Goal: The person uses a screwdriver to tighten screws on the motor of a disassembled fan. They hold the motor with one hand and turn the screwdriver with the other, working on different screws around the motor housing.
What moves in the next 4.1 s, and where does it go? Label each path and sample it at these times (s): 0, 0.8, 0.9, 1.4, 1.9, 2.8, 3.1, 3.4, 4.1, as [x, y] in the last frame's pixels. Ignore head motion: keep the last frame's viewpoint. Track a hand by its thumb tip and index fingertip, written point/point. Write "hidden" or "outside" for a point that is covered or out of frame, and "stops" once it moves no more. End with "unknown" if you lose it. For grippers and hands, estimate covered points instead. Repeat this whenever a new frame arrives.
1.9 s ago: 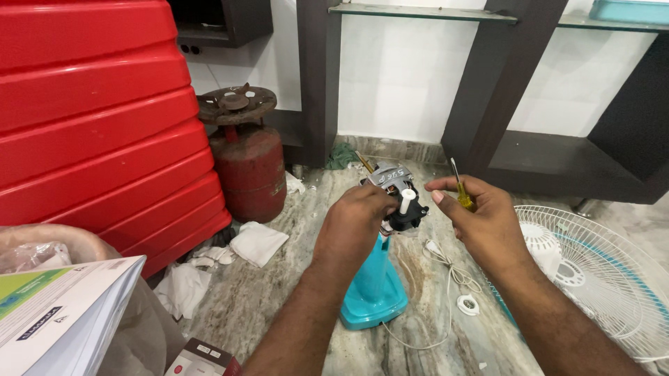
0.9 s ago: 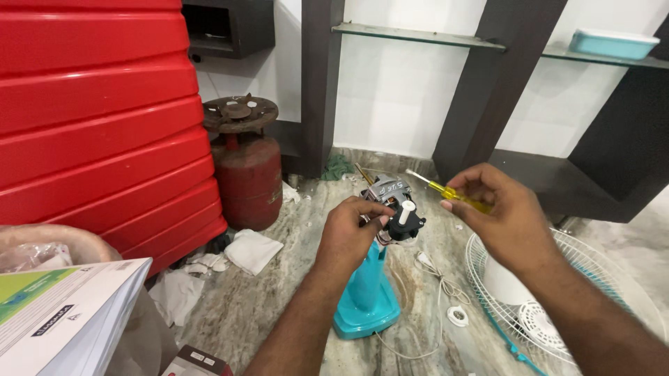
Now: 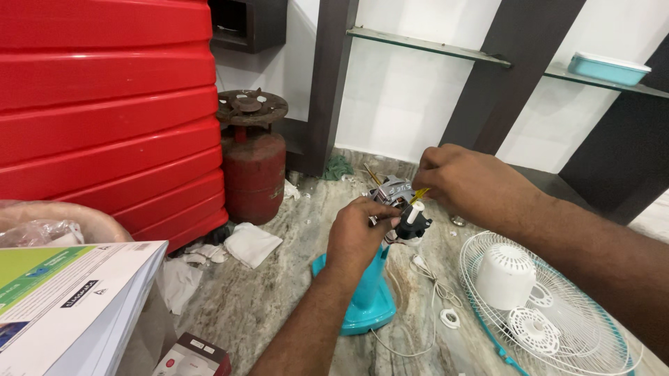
right hand: [426, 200]/[412, 183] [425, 196]/[408, 187] [424, 196]/[408, 185] [420, 198]/[406, 187] [414, 201]/[408, 185] [404, 181]/[416, 181] [411, 193]/[413, 182] [403, 185]/[425, 183] [409, 191]/[424, 182]

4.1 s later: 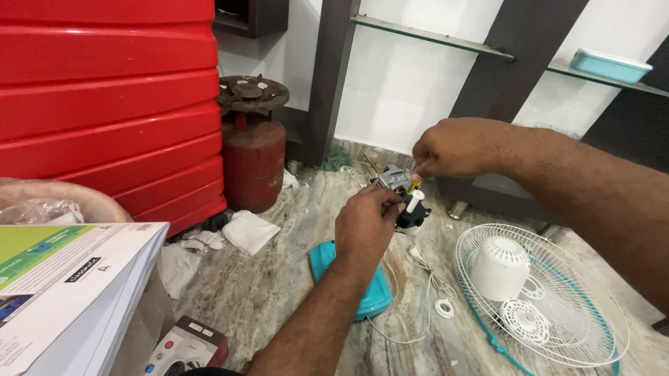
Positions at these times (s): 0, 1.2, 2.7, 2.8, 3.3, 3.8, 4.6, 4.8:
left hand: [402, 207]/[397, 202] [405, 207]/[400, 199] [396, 202]/[398, 195] [396, 202]/[397, 196] [397, 203]/[397, 197] [387, 207]/[388, 194] [395, 204]/[392, 202] [396, 202]/[392, 198]
right hand: [412, 181]/[427, 172] [416, 185]/[421, 174] [408, 186]/[422, 184] [409, 185]/[423, 183] [416, 183]/[412, 174] [407, 187]/[410, 178] [405, 190]/[424, 178] [400, 186]/[423, 178]

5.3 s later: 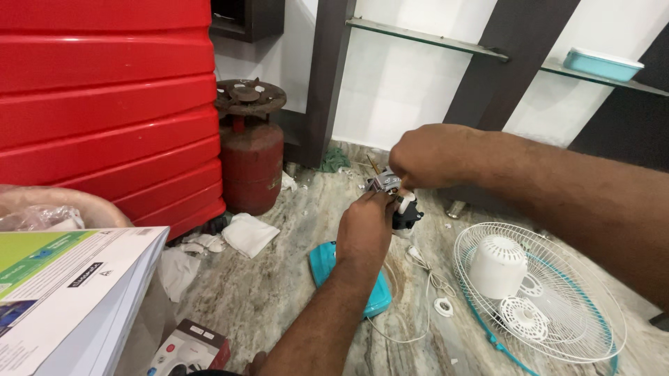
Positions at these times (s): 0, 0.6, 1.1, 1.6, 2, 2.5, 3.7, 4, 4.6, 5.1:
yellow-handled screwdriver: hidden [405, 186] [402, 190] [403, 187] hidden hidden hidden [417, 186] [428, 237] [421, 261]
left hand: [393, 202]/[390, 202] [394, 205]/[392, 205] [394, 206]/[391, 207] [395, 206]/[391, 207] [398, 207]/[394, 204] [397, 207]/[393, 204] [396, 205]/[391, 201] [396, 206]/[393, 202] [389, 209]/[385, 208] [386, 218]/[385, 202]
right hand: [404, 194]/[413, 182] [418, 197]/[416, 180] [408, 193]/[428, 182] [410, 197]/[417, 181] [415, 193]/[424, 181] [402, 194]/[426, 182] [404, 197]/[425, 184] [424, 194]/[416, 175] [429, 233]/[416, 242] [420, 248]/[408, 258]

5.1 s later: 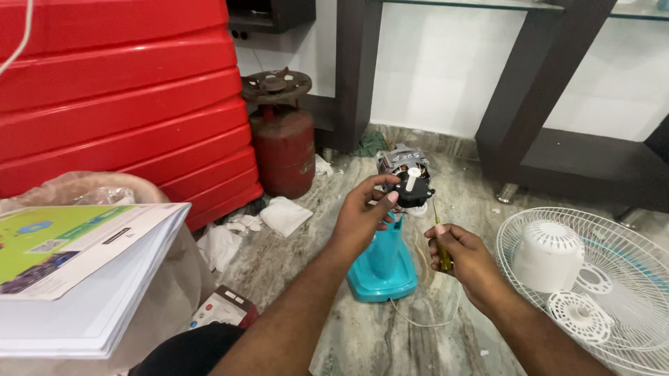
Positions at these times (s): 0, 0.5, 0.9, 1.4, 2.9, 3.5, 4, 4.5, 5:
yellow-handled screwdriver: [441, 243] [437, 237] [431, 235] [432, 250] [358, 307] [434, 281] [421, 274] [419, 274] [418, 257]
left hand: [397, 197]/[398, 181] [397, 239]/[389, 176] [387, 239]/[387, 178] [356, 275]/[357, 251] [461, 348]/[460, 319] [354, 262]/[357, 258] [403, 242]/[388, 198] [402, 235]/[390, 209] [407, 237]/[389, 219]
right hand: [440, 230]/[427, 240] [428, 235]/[424, 239] [423, 234]/[419, 240] [415, 254]/[416, 262] [365, 316]/[368, 303] [428, 287]/[434, 292] [415, 277]/[425, 280] [419, 282]/[423, 283] [409, 257]/[408, 259]

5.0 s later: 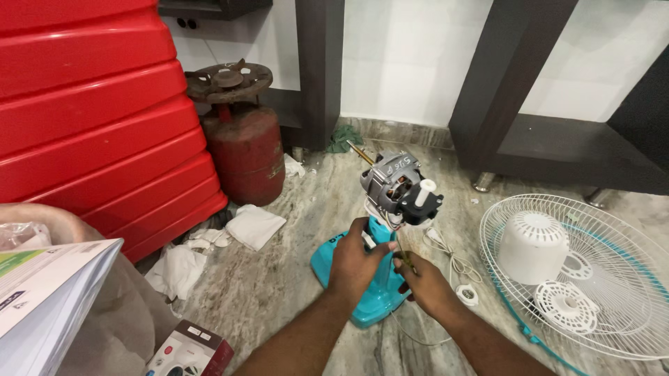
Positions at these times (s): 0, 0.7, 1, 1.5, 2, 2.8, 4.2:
yellow-handled screwdriver: [406, 261] [410, 261] [407, 260] [404, 253] [412, 248] [404, 262] [406, 255]
left hand: [394, 245]/[372, 225] [401, 238]/[391, 215] [399, 232]/[392, 213] [400, 229]/[378, 219] [382, 222]/[373, 192] [388, 228]/[387, 216] [388, 227]/[383, 212]
right hand: [397, 263]/[394, 263] [404, 252]/[394, 251] [406, 246]/[394, 242] [405, 240]/[395, 234] [404, 256]/[403, 259] [404, 258]/[388, 267] [408, 245]/[388, 251]

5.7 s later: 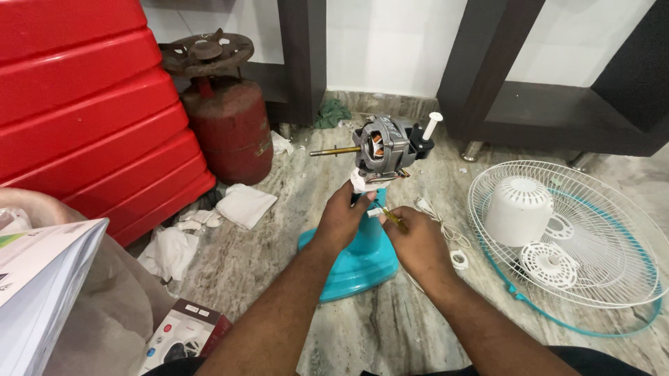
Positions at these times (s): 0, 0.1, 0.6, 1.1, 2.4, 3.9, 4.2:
yellow-handled screwdriver: [394, 218] [388, 214] [387, 220] [389, 218] [390, 218] [383, 233] [383, 240]
left hand: [373, 194]/[366, 186] [372, 194]/[367, 186] [369, 192]/[367, 182] [370, 195]/[366, 186] [378, 202]/[367, 186] [389, 221]/[388, 230] [388, 222]/[385, 231]
right hand: [384, 220]/[389, 219] [386, 214]/[379, 219] [391, 223]/[380, 220] [399, 218]/[387, 216] [396, 232]/[387, 217] [385, 241]/[386, 242] [394, 236]/[386, 248]

